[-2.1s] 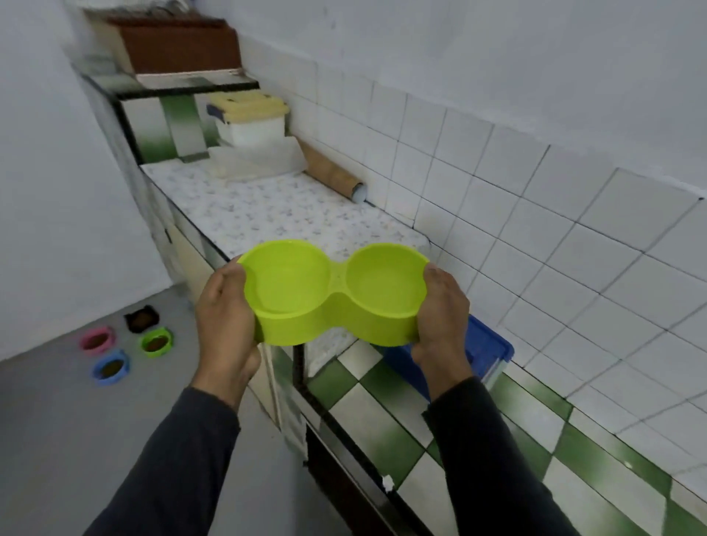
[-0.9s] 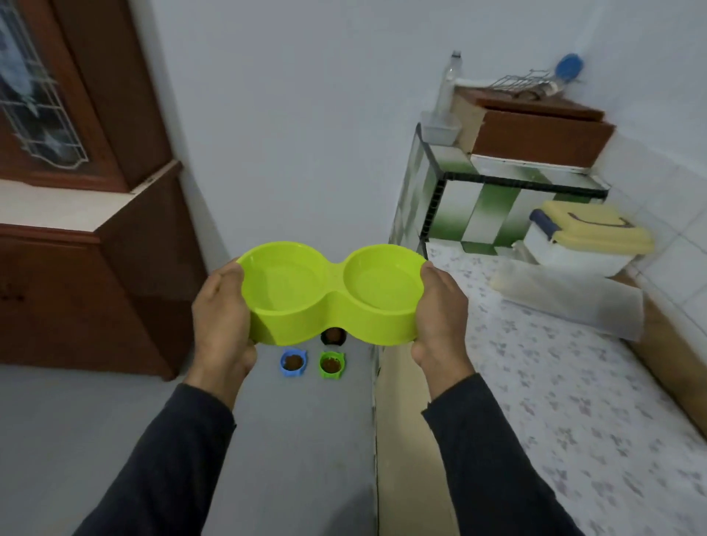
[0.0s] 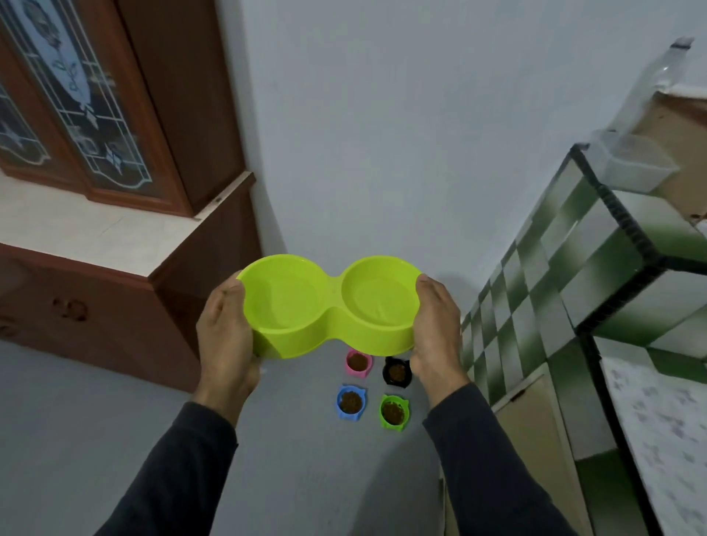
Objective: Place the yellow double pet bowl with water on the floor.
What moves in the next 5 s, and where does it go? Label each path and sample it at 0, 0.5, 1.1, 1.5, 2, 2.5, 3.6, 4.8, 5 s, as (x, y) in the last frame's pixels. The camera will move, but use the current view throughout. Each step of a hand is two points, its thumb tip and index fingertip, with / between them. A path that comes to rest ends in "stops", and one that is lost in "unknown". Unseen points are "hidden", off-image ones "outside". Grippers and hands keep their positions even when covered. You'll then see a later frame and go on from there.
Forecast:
yellow-green double pet bowl: (334, 302) (319, 238) (323, 210) (315, 234) (309, 288) (307, 328) (306, 355) (304, 364) (303, 364)
left hand: (235, 286)/(244, 273) (246, 245)/(253, 237) (263, 230)/(269, 229) (264, 250)/(269, 251) (267, 305)/(272, 304) (272, 344)/(276, 342) (284, 378)/(283, 377) (287, 394)/(285, 391) (287, 395)/(285, 392)
right hand: (420, 279)/(411, 278) (384, 234)/(377, 231) (364, 214)/(360, 210) (351, 241)/(347, 237) (339, 284)/(336, 285) (330, 319)/(327, 318) (320, 344)/(322, 345) (318, 354)/(316, 348) (318, 354)/(316, 349)

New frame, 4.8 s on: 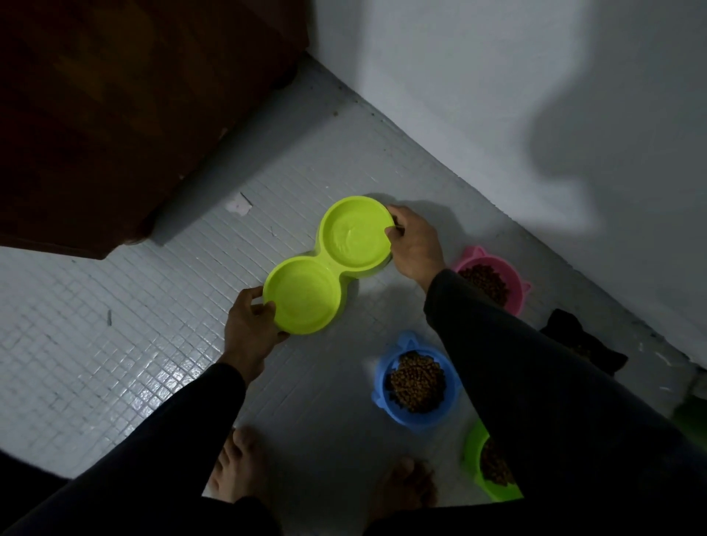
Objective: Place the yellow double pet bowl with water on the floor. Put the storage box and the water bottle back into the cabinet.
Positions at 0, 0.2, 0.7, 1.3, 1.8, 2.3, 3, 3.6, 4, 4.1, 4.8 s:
left hand: (271, 302)/(269, 291) (271, 304)/(268, 292) (276, 296)/(260, 282) (293, 299)/(274, 269) unknown
right hand: (388, 230)/(389, 211) (388, 232)/(388, 211) (381, 237)/(391, 226) (458, 303)/(472, 291) unknown

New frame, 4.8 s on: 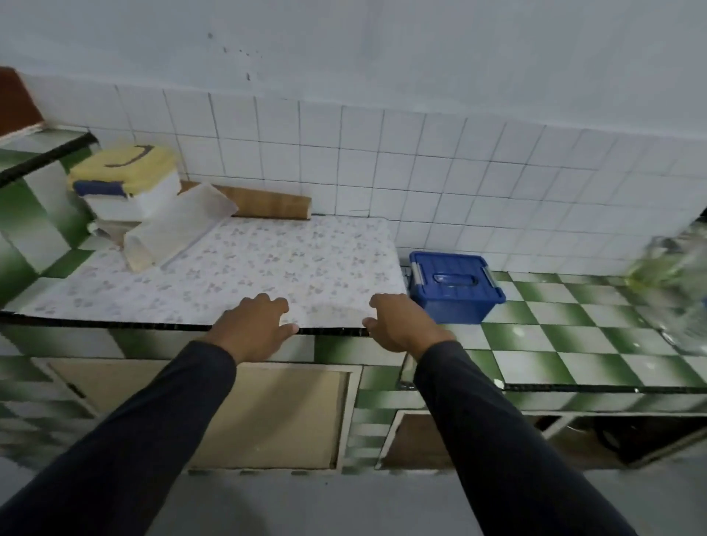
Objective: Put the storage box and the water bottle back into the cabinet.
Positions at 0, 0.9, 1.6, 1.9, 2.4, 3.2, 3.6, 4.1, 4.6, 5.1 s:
blue storage box with handle: (454, 286) (454, 286) (454, 286) (454, 286) (447, 286) (444, 290) (443, 291) (446, 289) (456, 288) (472, 306)
left hand: (296, 322)/(285, 307) (473, 308)/(461, 299) (450, 274)/(438, 270) (447, 268)/(433, 258) (438, 271)/(423, 258) (435, 271)/(419, 260) (432, 274)/(418, 261) (434, 270)/(420, 258) (445, 272)/(430, 258) (464, 289)/(445, 272)
right hand: (366, 316)/(373, 306) (532, 328)/(536, 325) (499, 281)/(501, 280) (493, 273)/(495, 271) (483, 273)/(485, 261) (476, 272)/(482, 257) (477, 272)/(482, 257) (481, 269)/(486, 255) (496, 268)/(500, 254) (516, 290)/(520, 273)

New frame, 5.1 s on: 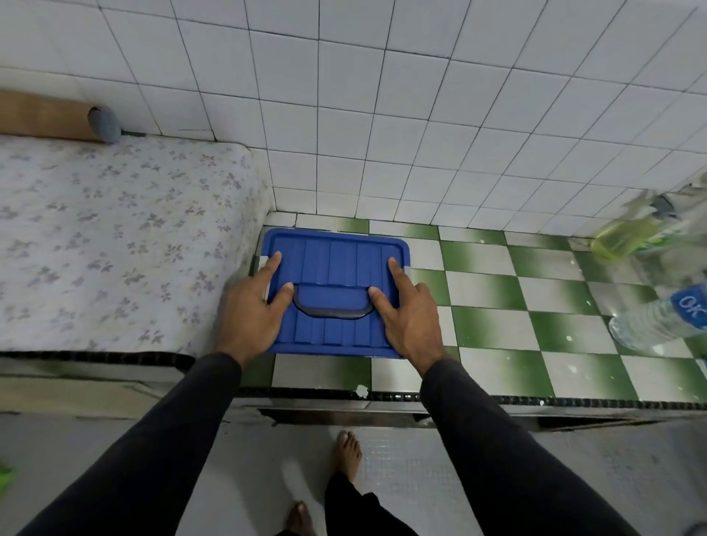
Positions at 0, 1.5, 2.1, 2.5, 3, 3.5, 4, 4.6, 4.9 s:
blue storage box with handle: (334, 293) outside (333, 493) (329, 474) (329, 450) (333, 426) (331, 413) stops
left hand: (291, 282)/(273, 250) (299, 508)/(279, 464) (303, 473)/(289, 445) (306, 453)/(296, 431) (308, 428)/(297, 409) (313, 401)/(304, 384) (312, 387)/(304, 372) (313, 379)/(305, 364) (317, 386)/(309, 370)
right hand: (375, 286)/(397, 255) (390, 511)/(410, 464) (359, 473)/(372, 444) (350, 453)/(362, 430) (349, 429)/(360, 409) (351, 404)/(362, 387) (349, 390)/(360, 374) (348, 382)/(360, 366) (346, 387)/(357, 371)

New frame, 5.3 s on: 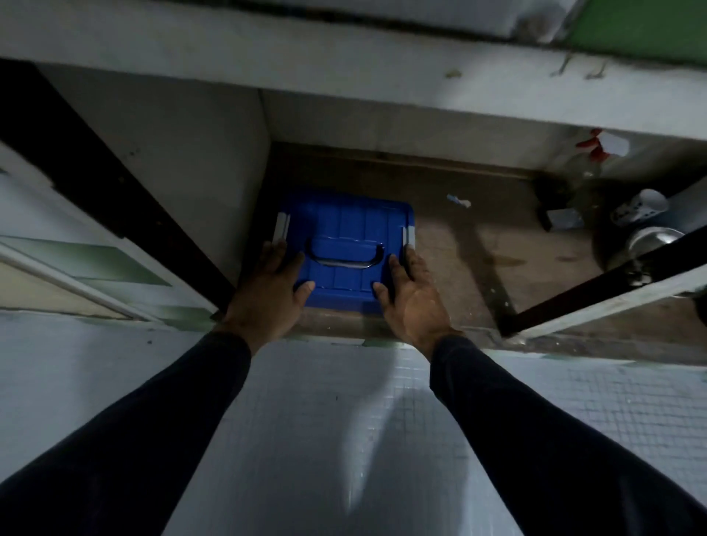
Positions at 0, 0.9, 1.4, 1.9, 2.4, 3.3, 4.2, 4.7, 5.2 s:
left hand: (310, 280)/(297, 248) outside unknown
right hand: (377, 281)/(397, 252) outside unknown

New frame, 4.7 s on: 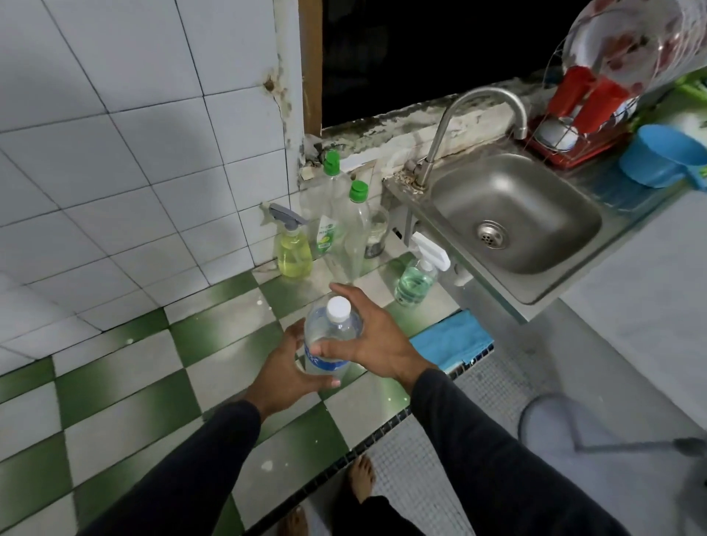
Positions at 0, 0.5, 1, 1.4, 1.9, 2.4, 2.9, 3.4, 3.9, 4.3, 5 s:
clear water bottle with blue label: (330, 340) (331, 335) (330, 333) (331, 337) (307, 392) (277, 511) outside outside outside outside outside
left hand: (341, 384)/(318, 324) (347, 376)/(332, 335) (346, 374)/(335, 336) (346, 383)/(334, 337) (319, 448)/(312, 394) outside/(282, 503) outside outside outside outside outside
right hand: (311, 350)/(330, 288) (315, 338)/(327, 292) (315, 332)/(327, 295) (311, 338)/(328, 302) (273, 411)/(296, 364) outside/(253, 522) outside outside outside outside outside

